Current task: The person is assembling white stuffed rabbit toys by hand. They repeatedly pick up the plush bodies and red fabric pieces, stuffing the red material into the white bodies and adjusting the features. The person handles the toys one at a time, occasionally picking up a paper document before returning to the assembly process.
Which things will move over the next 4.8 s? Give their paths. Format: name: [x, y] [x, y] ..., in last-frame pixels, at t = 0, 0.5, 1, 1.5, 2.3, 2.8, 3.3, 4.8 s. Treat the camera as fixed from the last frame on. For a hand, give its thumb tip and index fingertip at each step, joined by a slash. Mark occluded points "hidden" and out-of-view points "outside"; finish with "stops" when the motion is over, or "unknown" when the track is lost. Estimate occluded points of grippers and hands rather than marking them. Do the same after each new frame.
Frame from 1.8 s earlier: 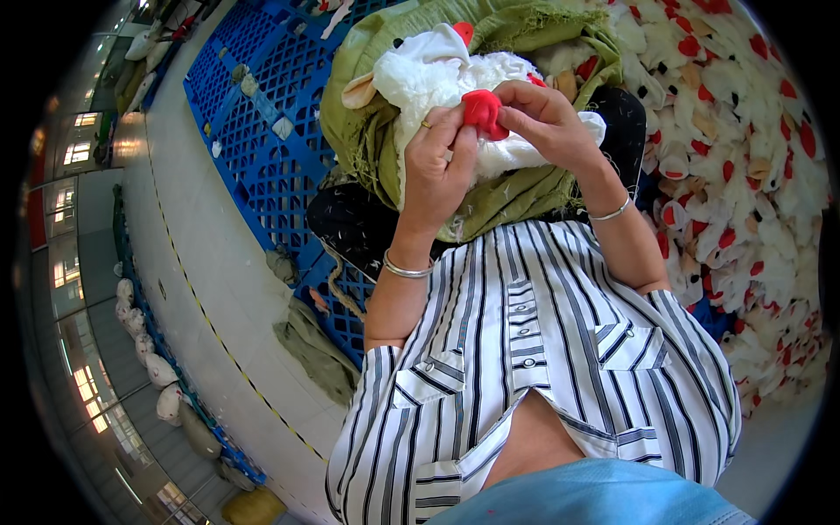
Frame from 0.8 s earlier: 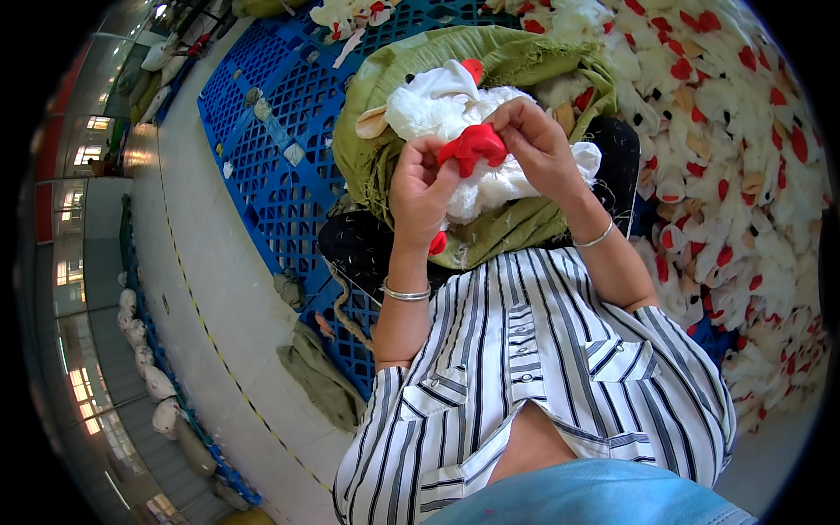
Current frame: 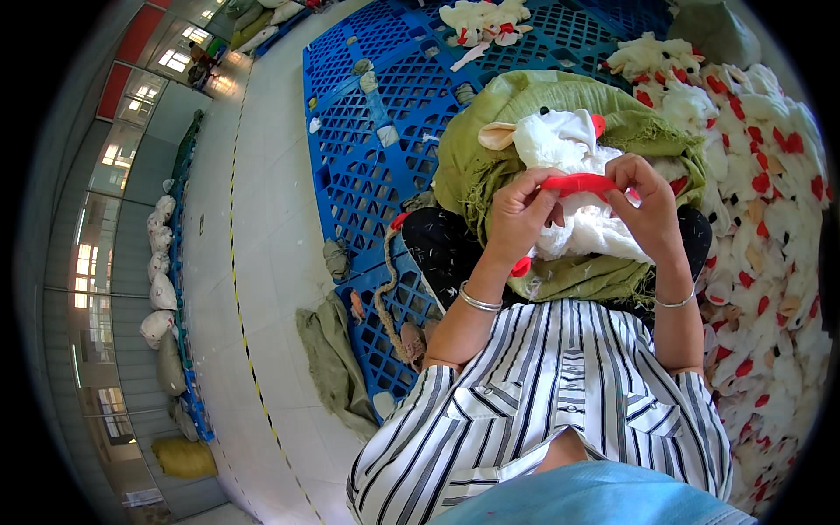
white plush lamb skin with red paws: [575, 171] [572, 170] [575, 166] [574, 183] [573, 200] stops
left hand: [558, 188]/[565, 181] [546, 187]/[550, 177] [568, 201]/[560, 171] [486, 229]/[481, 216] [556, 170]/[546, 149] [550, 186]/[546, 168] [541, 178]/[539, 163] [541, 171]/[538, 166]
right hand: [608, 194]/[625, 189] [595, 200]/[609, 196] [583, 184]/[575, 170] [661, 125]/[651, 122] [581, 167]/[579, 159] [566, 171]/[564, 166] [567, 170]/[569, 163] [558, 187]/[554, 196]

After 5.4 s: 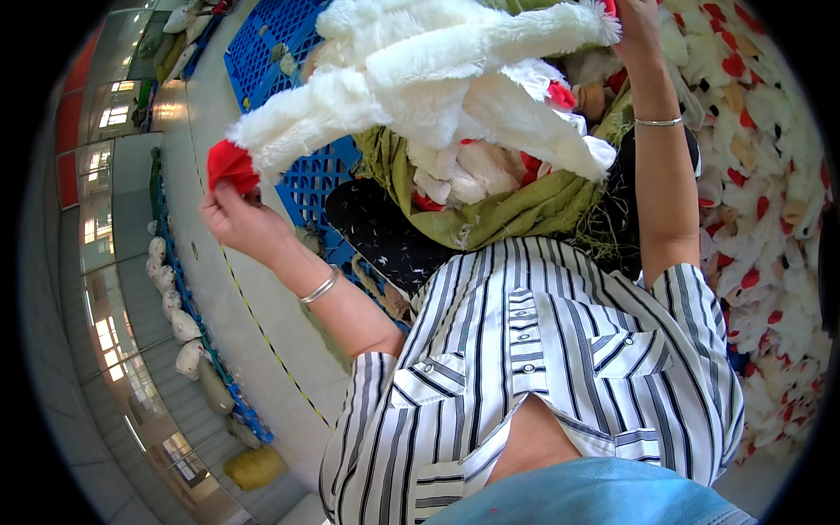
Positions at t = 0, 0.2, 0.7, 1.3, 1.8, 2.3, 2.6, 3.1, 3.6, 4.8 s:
white plush lamb skin with red paws: [427, 72] [412, 77] [498, 64] hidden hidden hidden hidden hidden hidden hidden
white plush lamb skin with red paws: [466, 173] [466, 173] [466, 173] [458, 166] [400, 100] [418, 67] [469, 59] [468, 59] [467, 76] [448, 140]
left hand: [216, 180]/[220, 175] [186, 205]/[191, 184] [335, 94]/[340, 83] [429, 144]/[423, 135] [254, 92]/[256, 79] [217, 58]/[204, 69] [265, 26]/[264, 27] [488, 125]/[463, 82] [379, 80]/[399, 69] [341, 95]/[335, 79]
right hand: outside [538, 0]/outside outside [498, 43]/[497, 52] [479, 128]/[455, 96] [511, 65]/[493, 64] [507, 18]/[499, 26] [514, 64]/[510, 51] [508, 132]/[498, 110] [495, 156]/[470, 146]

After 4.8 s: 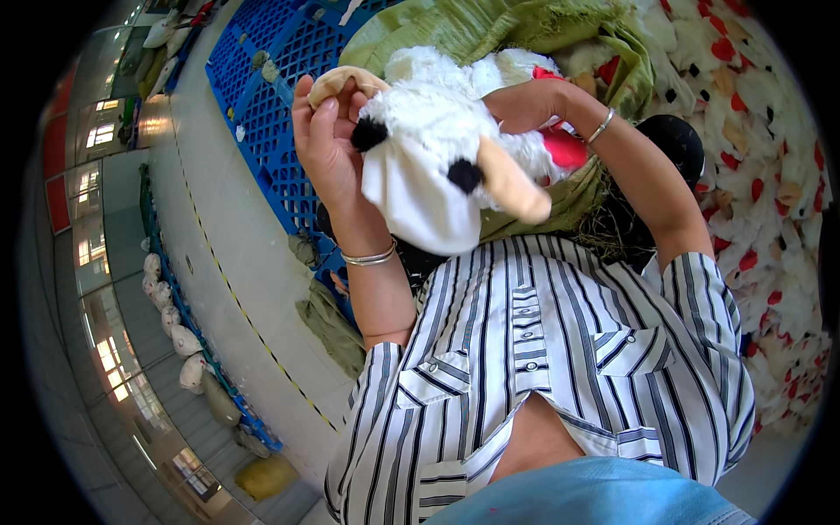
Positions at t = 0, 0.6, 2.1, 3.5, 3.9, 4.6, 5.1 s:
white plush lamb skin with red paws: [440, 138] [424, 135] [452, 139] [462, 108] [412, 91] [339, 134] [394, 152]
left hand: [328, 97]/[321, 81] [302, 109]/[302, 101] [406, 71]/[423, 75] [437, 78]/[440, 71] [328, 62]/[334, 46] [236, 66]/[242, 33] outside
right hand: [488, 151]/[462, 142] [455, 86]/[448, 71] [443, 104]/[443, 97] [495, 1]/[488, 30] [478, 34]/[460, 58] [494, 13]/[486, 41] [482, 33]/[476, 52]

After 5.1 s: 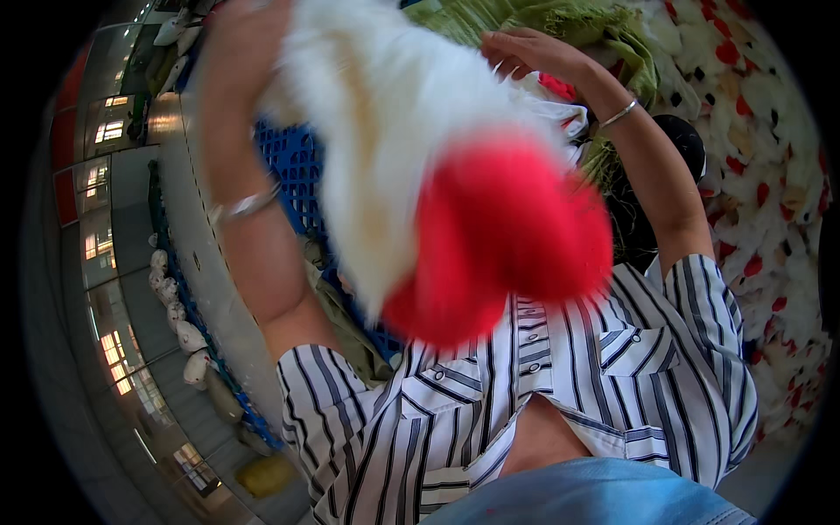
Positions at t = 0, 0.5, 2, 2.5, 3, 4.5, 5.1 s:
white plush lamb skin with red paws: [407, 144] [486, 111] [492, 107] [492, 98] [487, 116] stops
left hand: outside [464, 96]/[454, 86] [490, 52]/[487, 54] [480, 107]/[482, 113] [419, 46]/[442, 54] [479, 78]/[476, 63] [451, 69]/[451, 67]
right hand: [497, 34]/[491, 53] [508, 60]/[511, 71] [526, 33]/[516, 26] [545, 16]/[531, 15] [483, 68]/[485, 45] [481, 64]/[482, 72] [493, 48]/[497, 46]

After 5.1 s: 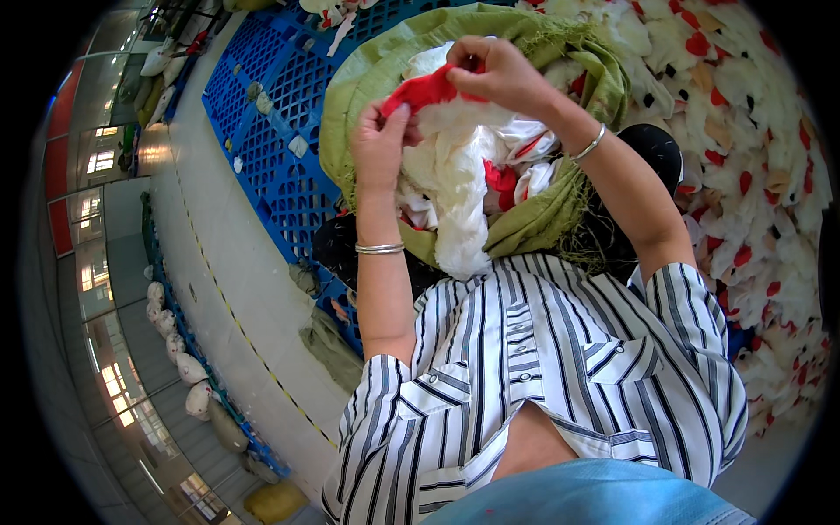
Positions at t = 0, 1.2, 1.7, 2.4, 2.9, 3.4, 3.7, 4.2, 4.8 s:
white plush lamb skin with red paws: [457, 147] [425, 134] [447, 133] [448, 152] hidden hidden hidden hidden hidden
white plush lamb skin with red paws: [525, 139] [525, 139] [525, 139] [503, 124] [495, 119] [423, 90] [351, 95] [320, 85] [465, 146]
left hand: [413, 106]/[413, 104] [256, 48]/[251, 30] [438, 183]/[436, 179] [509, 263]/[521, 251] [534, 163]/[519, 138] [328, 79]/[341, 48] [205, 157]/[214, 86] unknown
right hand: [450, 81]/[454, 77] outside [463, 123]/[486, 130] [447, 161]/[466, 171] outside [468, 64]/[463, 74] [455, 132]/[427, 88] [439, 96]/[423, 74] [451, 59]/[442, 77]

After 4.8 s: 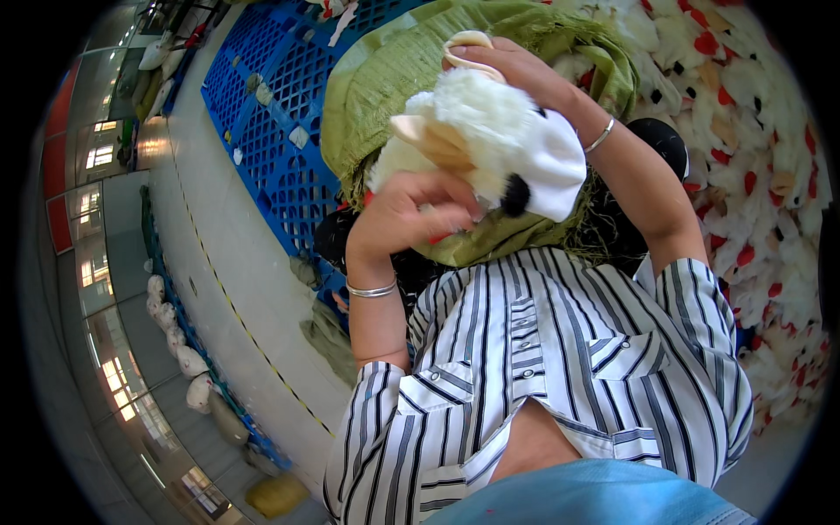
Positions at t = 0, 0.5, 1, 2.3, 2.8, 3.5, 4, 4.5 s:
white plush lamb skin with red paws: [472, 142] [464, 131] [432, 132] [451, 157] [457, 153] [457, 157] [435, 144] [441, 146]
left hand: [465, 214]/[469, 200] [365, 145]/[350, 165] [282, 179]/[283, 177] [393, 118]/[404, 108] [440, 147]/[443, 137] [397, 106]/[424, 112] [364, 107]/[384, 101] [379, 105]/[398, 101]
right hand: [454, 52]/[445, 69] [485, 3]/[474, 22] outside/[484, 1] [437, 120]/[430, 112] [444, 90]/[448, 80] [413, 129]/[434, 130] [445, 93]/[437, 101] [437, 101]/[448, 122]

